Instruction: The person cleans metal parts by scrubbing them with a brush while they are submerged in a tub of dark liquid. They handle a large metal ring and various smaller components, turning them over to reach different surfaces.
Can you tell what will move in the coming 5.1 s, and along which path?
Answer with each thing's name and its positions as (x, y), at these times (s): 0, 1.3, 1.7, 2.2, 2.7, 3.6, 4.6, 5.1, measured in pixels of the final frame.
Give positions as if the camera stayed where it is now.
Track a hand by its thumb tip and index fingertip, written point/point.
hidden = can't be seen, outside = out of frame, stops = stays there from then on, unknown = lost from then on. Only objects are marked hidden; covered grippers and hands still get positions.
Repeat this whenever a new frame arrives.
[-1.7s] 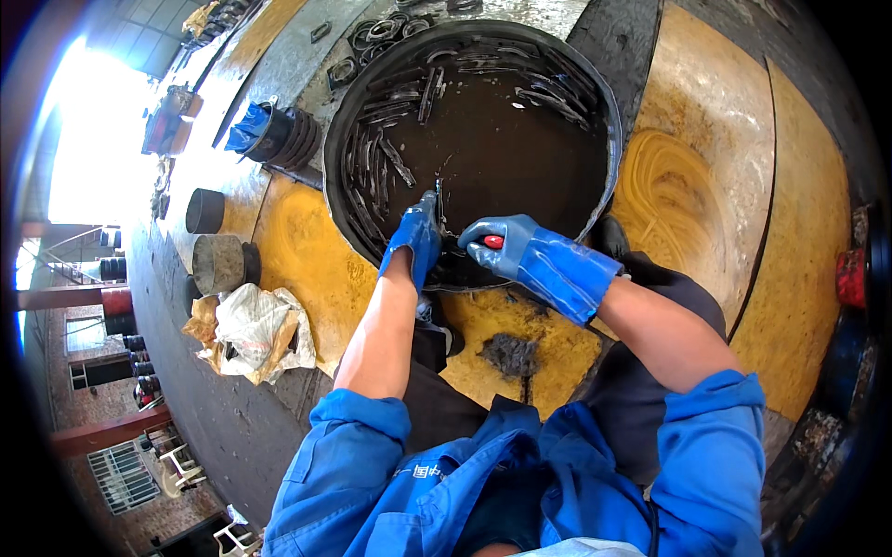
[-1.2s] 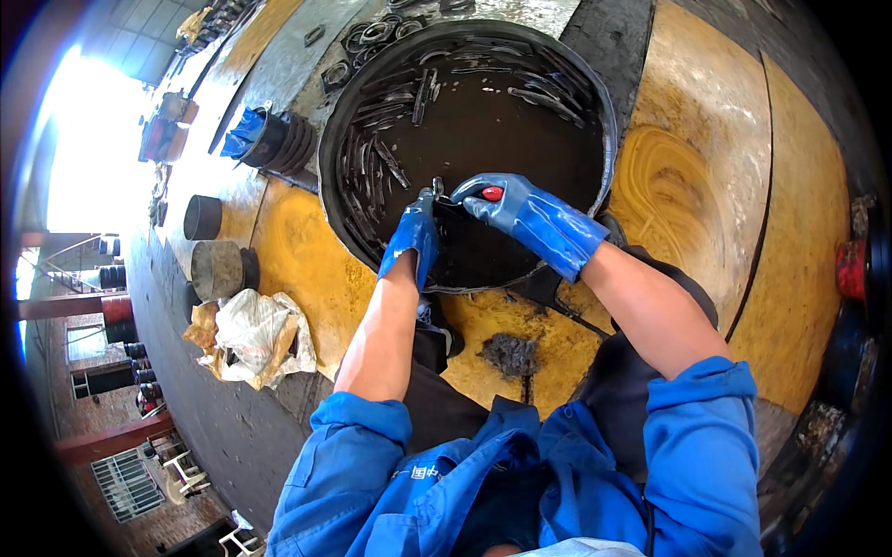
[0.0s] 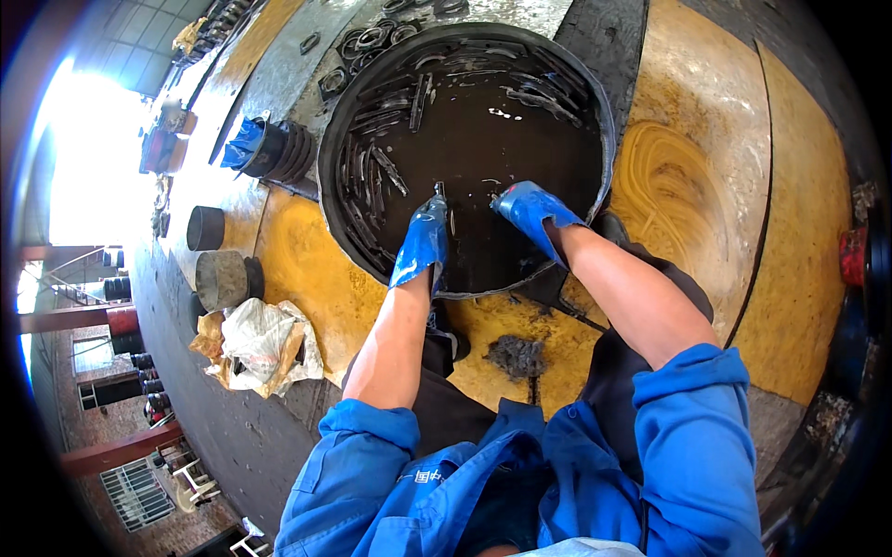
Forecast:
red-handled paint brush: (498, 201) (502, 236) (484, 211) (486, 213) (491, 145) (501, 164) (480, 174) (486, 197)
square metal plate with large ring: (442, 202) (446, 201) (446, 206) (445, 206) (444, 205) (420, 177) (448, 223) (444, 215)
left hand: (441, 194)/(454, 197) (439, 195)/(456, 204) (442, 193)/(452, 197) (450, 197)/(457, 204) (415, 182)/(433, 187) (388, 195)/(409, 199) (437, 203)/(453, 210) (437, 217)/(440, 218)
right hand: (499, 208)/(502, 210) (502, 246)/(496, 242) (489, 217)/(478, 206) (488, 225)/(483, 221) (501, 137)/(495, 132) (507, 157)/(503, 155) (487, 185)/(477, 172) (487, 202)/(482, 197)

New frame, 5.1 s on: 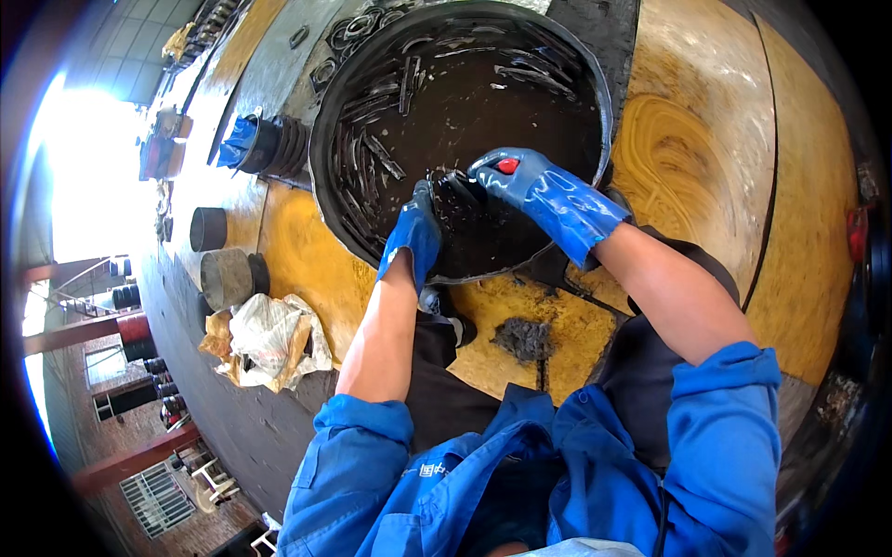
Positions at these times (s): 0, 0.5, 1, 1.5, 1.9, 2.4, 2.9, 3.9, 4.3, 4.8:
red-handled paint brush: (479, 177) (476, 229) (462, 162) (490, 160) (489, 174) (474, 154) (471, 160) (478, 154) (492, 123) (488, 123)
square metal plate with large ring: (439, 198) (433, 209) (434, 194) (438, 202) (434, 197) (422, 158) (418, 153) (384, 147) (382, 143) (398, 139)
left hand: (431, 201)/(436, 201) (432, 220)/(421, 203) (434, 209)/(436, 200) (431, 185)/(443, 198) (431, 186)/(447, 196) (388, 159)/(405, 151) (374, 162)/(385, 156) (379, 199)/(377, 177) (371, 195)/(373, 184) (352, 154)/(364, 139)
right hand: (480, 181)/(475, 177) (481, 240)/(467, 235) (469, 169)/(457, 162) (487, 161)/(487, 163) (493, 177)/(496, 177) (471, 166)/(469, 158) (481, 171)/(471, 159) (498, 144)/(488, 140) (512, 112)/(504, 109) (512, 106)/(504, 102)

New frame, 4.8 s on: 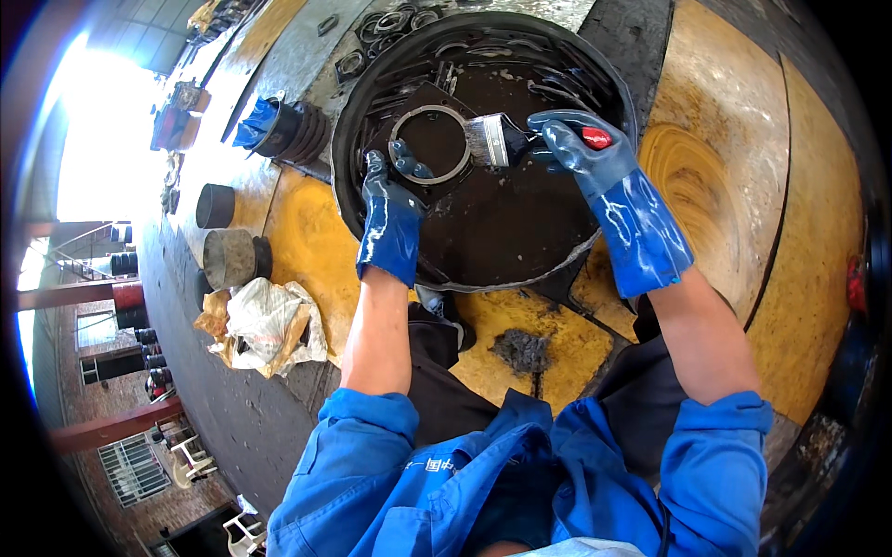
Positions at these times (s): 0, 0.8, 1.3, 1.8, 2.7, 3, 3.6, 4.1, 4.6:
red-handled paint brush: (521, 141) (514, 154) (499, 177) (492, 172) (497, 126) (502, 124) (507, 118) (515, 97) (502, 113)
square metal plate with large ring: (429, 143) (453, 155) (458, 162) (461, 170) (415, 160) (421, 147) (430, 143) stops
left hand: (382, 152)/(396, 139) (409, 147)/(426, 147) (430, 150)/(445, 157) (437, 145)/(451, 155) (365, 157)/(390, 162) (352, 146)/(378, 150) (362, 135)/(389, 147) (365, 138)/(387, 146) (378, 138)/(397, 143)
right hand: (547, 127)/(540, 122) (529, 140)/(525, 137) (505, 184)/(502, 173) (511, 212)/(491, 192) (516, 139)/(509, 121) (519, 132)/(514, 116) (523, 128)/(518, 113) (541, 109)/(537, 94) (534, 112)/(528, 104)

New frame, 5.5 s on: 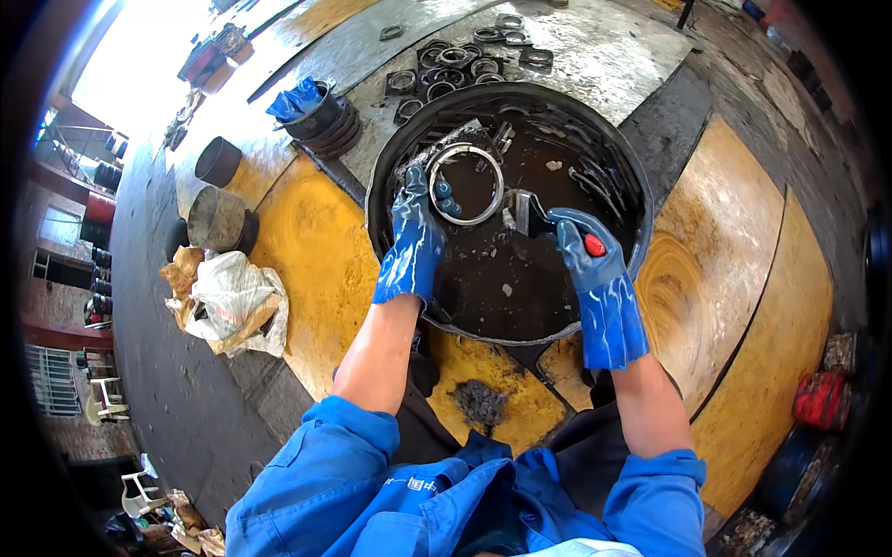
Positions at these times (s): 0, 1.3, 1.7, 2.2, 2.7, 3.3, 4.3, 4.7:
red-handled paint brush: (542, 220) (530, 212) (498, 261) (522, 246) (528, 226) (522, 237) (529, 239) (550, 242)
square metal plate with large ring: (464, 182) (495, 224) (481, 211) (476, 197) (488, 191) (498, 196) (453, 192) (474, 210)
left hand: (424, 187)/(436, 186) (481, 195)/(504, 204) (463, 192)/(475, 199) (446, 173)/(460, 175) (478, 195)/(483, 198) (474, 194)/(479, 200) (408, 181)/(414, 177) (429, 178)/(454, 186)
right hand: (563, 227)/(558, 217) (541, 225)/(542, 208) (504, 281)/(502, 266) (533, 262)/(534, 246) (541, 233)/(542, 220) (539, 230)/(532, 225) (547, 234)/(542, 229) (563, 244)/(562, 234)

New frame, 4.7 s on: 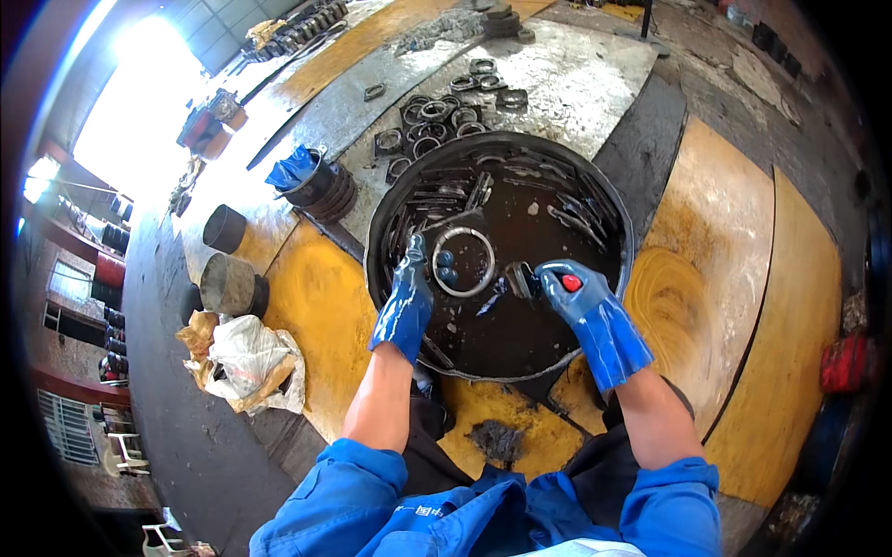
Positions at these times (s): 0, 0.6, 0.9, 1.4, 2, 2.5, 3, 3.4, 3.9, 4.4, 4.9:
red-handled paint brush: (535, 280) (545, 267) (546, 268) (541, 271) (532, 282) (530, 286) (508, 284) (502, 308) (520, 295) (502, 298) (518, 296)
square metal plate with large ring: (461, 260) (444, 141) (446, 81) hidden hidden hidden hidden hidden hidden hidden hidden
dark oily metal plate: (449, 251) (449, 251) (449, 251) (449, 251) (449, 251) (457, 259) (497, 275) (504, 286) (503, 287) (485, 299) (484, 305)
left hand: (416, 237)/(441, 241) (404, 156)/(427, 156) (444, 181)/(442, 175) (458, 255)/(442, 249) (459, 263)/(442, 272) (454, 275)/(455, 284) (466, 296)/(469, 295) (476, 303)/(477, 308) (487, 297)/(482, 297) (482, 289)/(472, 290) (507, 288)/(503, 286)
right hand: (547, 280)/(546, 271) (552, 272)/(552, 263) (550, 272)/(550, 263) (543, 275)/(543, 265) (538, 287)/(535, 276) (532, 284)/(530, 277) (507, 278)/(506, 279) (501, 311)/(501, 306) (514, 321)/(504, 312) (512, 315)/(501, 298) (511, 304)/(508, 304)

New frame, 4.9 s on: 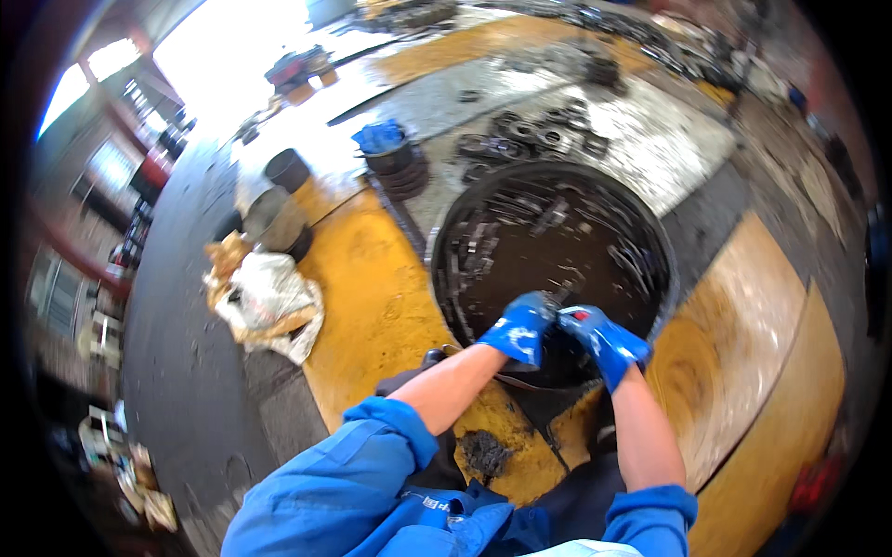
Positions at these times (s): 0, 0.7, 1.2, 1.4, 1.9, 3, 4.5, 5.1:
red-handled paint brush: (569, 316) (578, 323) (577, 320) (573, 321) (556, 330) (574, 320) (563, 326) (556, 338)
dark oily metal plate: (555, 301) (559, 308) (545, 317) (537, 325) (539, 326) (558, 313) (551, 309) (546, 323)
left hand: (558, 308)/(554, 306) (568, 312)/(564, 306) (555, 330)/(558, 320) (549, 333)/(555, 322) (554, 319)/(547, 317) (557, 323)/(557, 309) (546, 333)/(544, 312) (548, 326)/(542, 321)
right hand: (561, 321)/(557, 321) (576, 333)/(577, 326) (572, 322)/(572, 314) (566, 323)/(565, 319) (552, 335)/(553, 332) (569, 327)/(569, 325) (562, 332)/(562, 321) (554, 348)/(556, 341)

